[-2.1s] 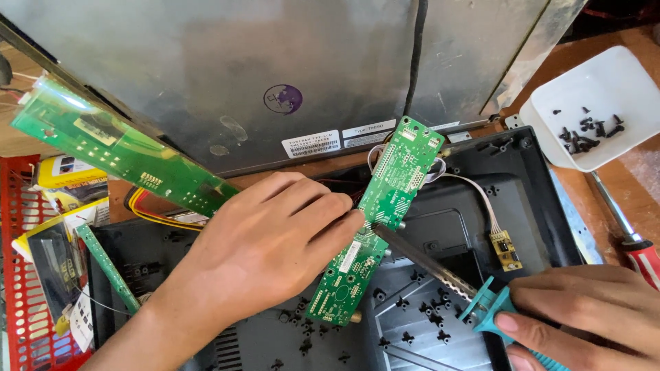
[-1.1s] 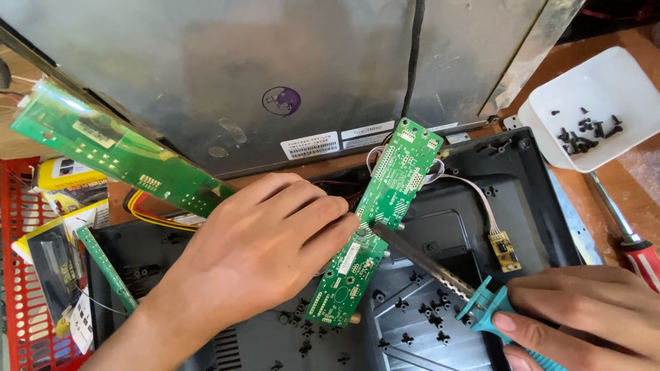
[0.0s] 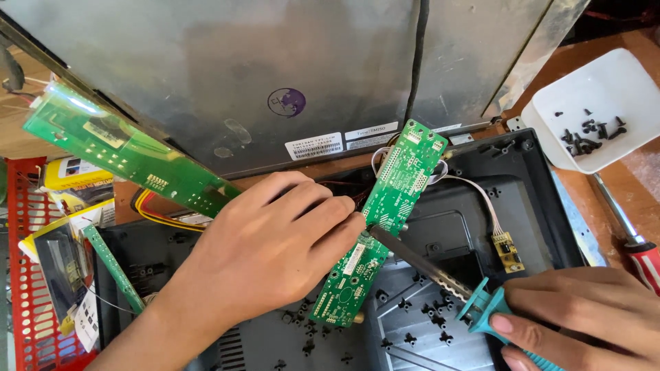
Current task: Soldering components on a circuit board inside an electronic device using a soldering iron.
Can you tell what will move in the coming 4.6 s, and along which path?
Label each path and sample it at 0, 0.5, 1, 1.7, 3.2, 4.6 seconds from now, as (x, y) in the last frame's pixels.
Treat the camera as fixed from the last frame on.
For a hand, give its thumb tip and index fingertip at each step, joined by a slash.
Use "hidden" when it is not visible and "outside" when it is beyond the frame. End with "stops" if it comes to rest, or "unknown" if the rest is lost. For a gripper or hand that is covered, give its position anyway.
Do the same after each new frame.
left hand: (346, 218)/(356, 215) (343, 207)/(353, 201) (341, 207)/(352, 199) (344, 209)/(351, 202) (347, 213)/(350, 206) (348, 216)/(349, 211)
right hand: (510, 359)/(486, 312) (513, 340)/(493, 301) (511, 340)/(493, 304) (509, 344)/(493, 305) (509, 352)/(491, 308) (512, 358)/(493, 313)

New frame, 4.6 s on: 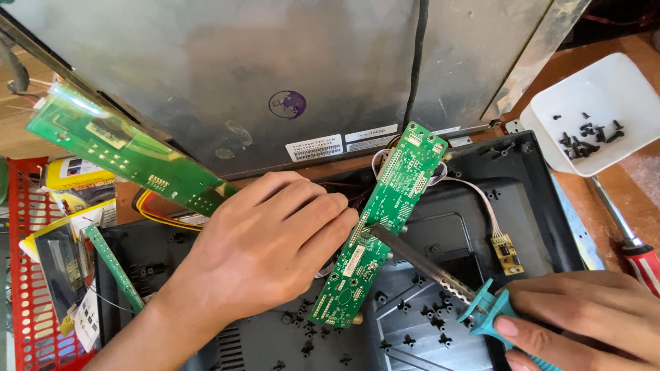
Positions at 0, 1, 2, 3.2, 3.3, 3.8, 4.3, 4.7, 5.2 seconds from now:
left hand: (348, 218)/(350, 212) (350, 217)/(348, 216) (344, 219)/(344, 216) (345, 222)/(351, 220) (345, 222)/(351, 220) (343, 222)/(347, 222) (344, 223)/(348, 223) (332, 234)/(348, 229) (304, 229)/(336, 229)

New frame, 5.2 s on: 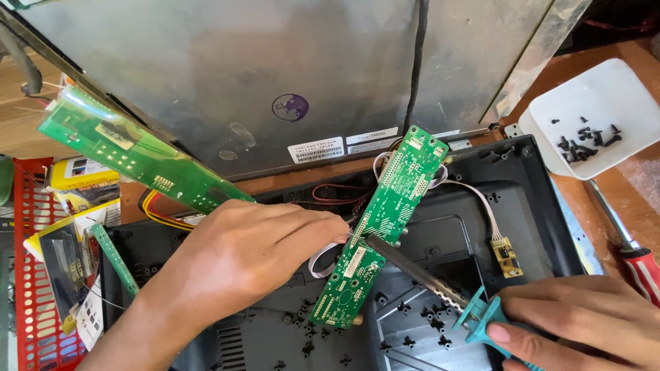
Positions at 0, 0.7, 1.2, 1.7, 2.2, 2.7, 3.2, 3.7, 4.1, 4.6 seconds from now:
left hand: (307, 229)/(338, 229) (318, 227)/(333, 225) (322, 228)/(338, 230) (317, 227)/(334, 230) (319, 231)/(337, 229) (314, 228)/(330, 228) (321, 233)/(335, 229) (315, 231)/(331, 227) (321, 236)/(335, 229) (316, 234)/(333, 231)
right hand: (503, 368)/(486, 323) (501, 366)/(481, 319) (500, 366)/(479, 318) (505, 368)/(481, 321) outside/(479, 324) (512, 369)/(480, 326) outside/(476, 325) outside/(477, 325) (499, 370)/(478, 326) outside/(475, 328)

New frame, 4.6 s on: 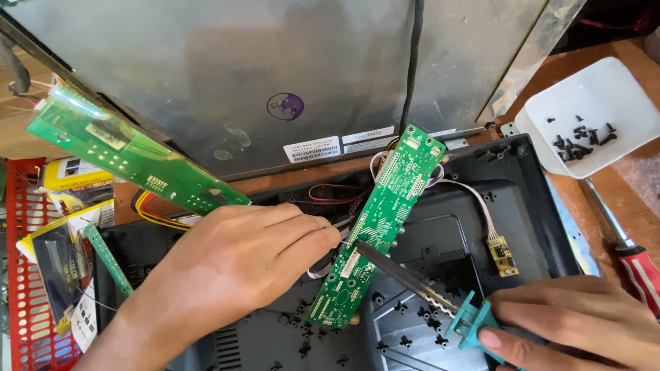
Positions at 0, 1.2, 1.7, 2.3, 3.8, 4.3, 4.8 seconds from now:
soldering iron with teal handle: (469, 319) (467, 321) (471, 325) (492, 310) (513, 308) (505, 303) (506, 307)
left hand: (312, 235)/(330, 231) (314, 240)/(328, 233) (309, 245)/(329, 234) (314, 246)/(329, 237) (351, 244)/(351, 254) (360, 252)/(365, 258) (335, 248)/(342, 229)
right hand: outside/(472, 328) (505, 366)/(472, 327) outside/(475, 327) (537, 351)/(521, 319) (570, 324)/(546, 306) (576, 330)/(541, 305) (579, 333)/(540, 307)

